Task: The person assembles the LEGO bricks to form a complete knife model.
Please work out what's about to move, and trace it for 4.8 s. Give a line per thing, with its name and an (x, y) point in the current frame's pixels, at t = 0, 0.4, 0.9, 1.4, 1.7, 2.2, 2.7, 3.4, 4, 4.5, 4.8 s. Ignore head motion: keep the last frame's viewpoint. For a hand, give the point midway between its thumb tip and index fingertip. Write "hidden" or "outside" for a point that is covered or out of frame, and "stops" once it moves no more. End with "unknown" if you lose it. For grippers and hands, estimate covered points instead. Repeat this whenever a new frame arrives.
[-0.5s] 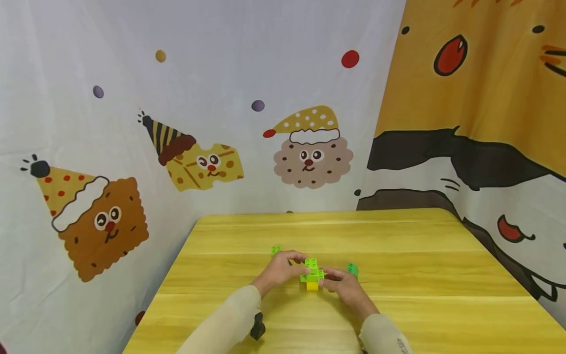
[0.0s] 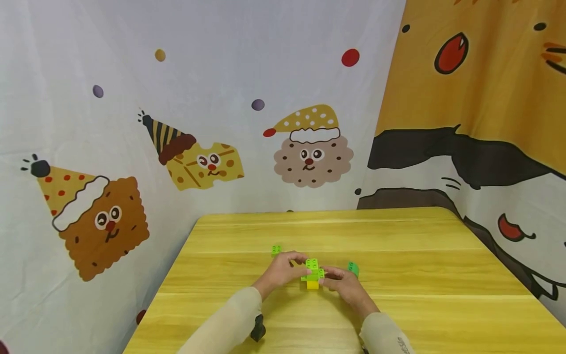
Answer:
left hand: (313, 266) (314, 266) (315, 267) (315, 268) (315, 268) (313, 268) (314, 270) (313, 268) (311, 270) (301, 263) (297, 259)

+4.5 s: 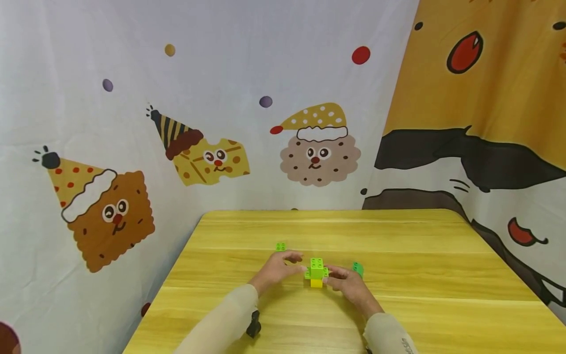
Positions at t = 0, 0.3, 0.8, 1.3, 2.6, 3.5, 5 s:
left hand: (305, 262) (301, 258) (296, 250) (291, 245) (277, 240) (280, 247) (286, 246)

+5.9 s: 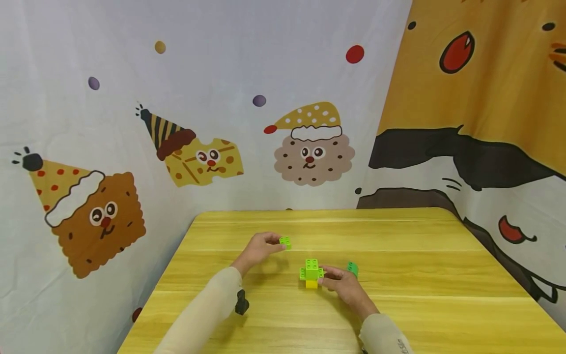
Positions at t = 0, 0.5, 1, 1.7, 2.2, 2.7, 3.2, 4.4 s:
lime green square LEGO brick: (285, 242) (292, 243) (300, 246) (309, 256) (311, 258) stops
left hand: (286, 244) (294, 245) (302, 248) (311, 258) (313, 262) stops

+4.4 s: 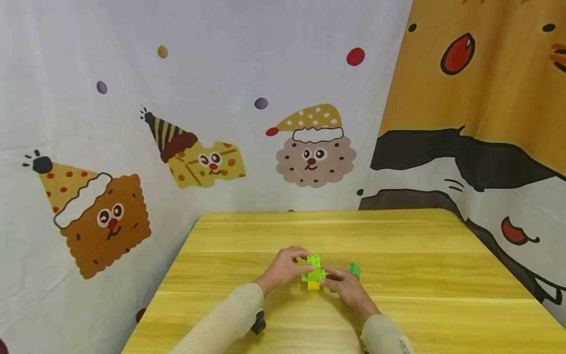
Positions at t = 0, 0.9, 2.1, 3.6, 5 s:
left hand: (317, 264) (316, 265) (317, 266) (305, 271) (307, 276)
right hand: (323, 277) (323, 277) (323, 277) (322, 275) (328, 265)

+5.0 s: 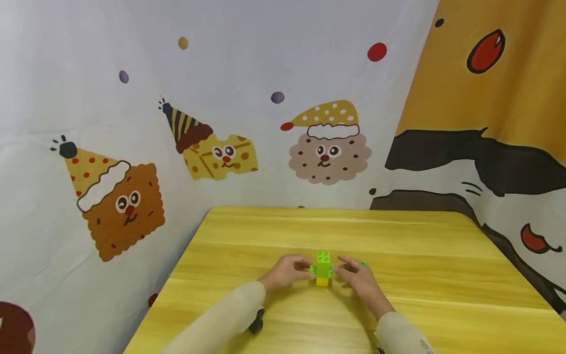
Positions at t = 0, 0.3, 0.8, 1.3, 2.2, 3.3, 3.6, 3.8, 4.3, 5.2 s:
dark green sloped LEGO brick: (366, 265) (366, 265) (366, 265) (363, 269) (351, 251) (323, 248) (323, 250) stops
right hand: (338, 263) (352, 249) (366, 258) (366, 268) (353, 250) (325, 249) (324, 251) stops

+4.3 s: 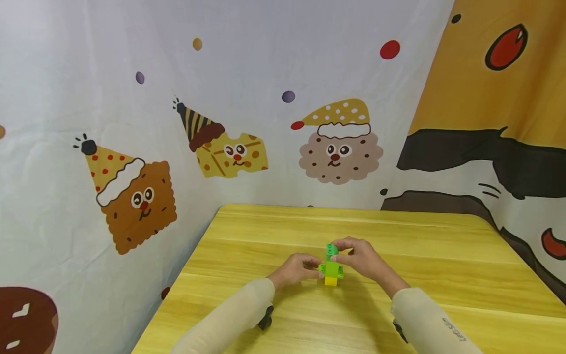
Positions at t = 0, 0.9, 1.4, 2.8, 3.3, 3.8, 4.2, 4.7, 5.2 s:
lime green square LEGO brick: (332, 262) (331, 262) (332, 262) (332, 264) (333, 263) (332, 264) (333, 260) (331, 252) (329, 249)
dark green sloped LEGO brick: (332, 251) (332, 252) (332, 251) (333, 254) (332, 254) (333, 253) (333, 248) (331, 242) (329, 238)
left hand: (326, 272) (326, 271) (326, 271) (326, 271) (325, 267) (328, 264) (329, 262) (326, 258) (325, 257)
right hand: (332, 253) (333, 254) (333, 253) (342, 263) (341, 264) (341, 264) (339, 259) (338, 254) (337, 253)

